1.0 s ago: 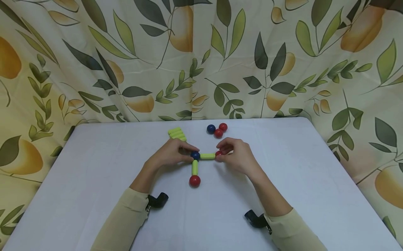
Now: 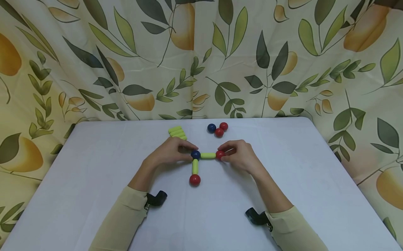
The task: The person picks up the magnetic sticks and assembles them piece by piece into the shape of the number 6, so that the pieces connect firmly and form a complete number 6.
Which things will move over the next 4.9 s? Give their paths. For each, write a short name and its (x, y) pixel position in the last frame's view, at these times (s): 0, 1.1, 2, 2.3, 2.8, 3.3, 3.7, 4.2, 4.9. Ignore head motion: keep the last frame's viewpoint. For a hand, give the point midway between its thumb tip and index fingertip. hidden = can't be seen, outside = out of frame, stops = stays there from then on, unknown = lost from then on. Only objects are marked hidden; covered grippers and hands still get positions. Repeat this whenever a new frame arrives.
yellow-green magnetic stick: (181, 138) (180, 141) (180, 140) (181, 140) (182, 145) (184, 168) (185, 177) (185, 185) (192, 198)
left hand: (202, 154) (188, 141) (189, 140) (192, 139) (192, 143) (193, 164) (193, 173) (194, 181) (200, 193)

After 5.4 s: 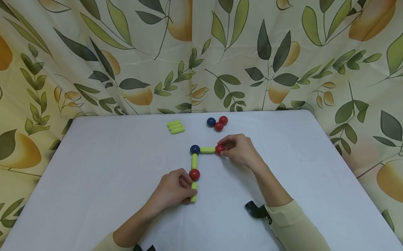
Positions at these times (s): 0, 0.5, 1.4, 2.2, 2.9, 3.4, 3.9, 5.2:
left hand: (201, 188) (200, 186) (200, 186) (199, 180) (197, 153) (202, 149) stops
right hand: (226, 148) (226, 148) (226, 149) (227, 148) (227, 149) (227, 149) (226, 148) (231, 137)

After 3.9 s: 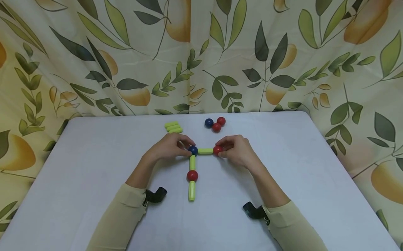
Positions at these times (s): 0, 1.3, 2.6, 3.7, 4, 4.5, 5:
red magnetic ball: (221, 121) (221, 121) (222, 121) (228, 124) (227, 126) (221, 134) (215, 149)
right hand: (224, 149) (229, 138) (229, 121) (235, 123) (234, 125) (228, 133) (222, 149)

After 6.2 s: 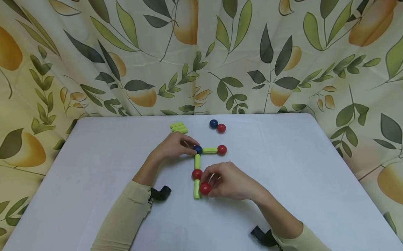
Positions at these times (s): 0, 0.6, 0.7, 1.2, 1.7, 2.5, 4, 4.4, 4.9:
red magnetic ball: (205, 188) (199, 202) (198, 204) stops
right hand: (212, 190) (205, 203) (204, 205) (204, 206) (202, 204) (203, 203) (230, 145) (229, 148) (229, 149)

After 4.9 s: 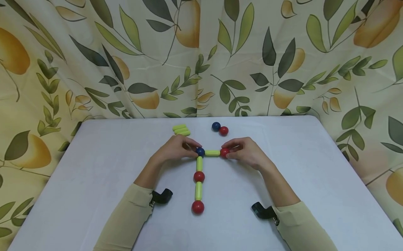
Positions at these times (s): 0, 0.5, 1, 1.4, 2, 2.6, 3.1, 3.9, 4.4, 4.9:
yellow-green magnetic stick: (184, 133) (184, 133) (184, 133) (183, 134) (183, 134) (184, 137) (185, 140) (189, 142) (201, 149) (209, 157)
left hand: (206, 151) (199, 142) (191, 132) (189, 133) (190, 134) (191, 137) (192, 140) (198, 143) (210, 149) (218, 159)

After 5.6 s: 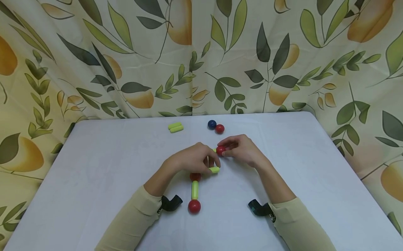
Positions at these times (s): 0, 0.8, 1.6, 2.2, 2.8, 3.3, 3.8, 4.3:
left hand: (222, 171) (223, 176) (221, 176) (222, 176) (222, 175) (219, 163) (205, 141) (191, 132)

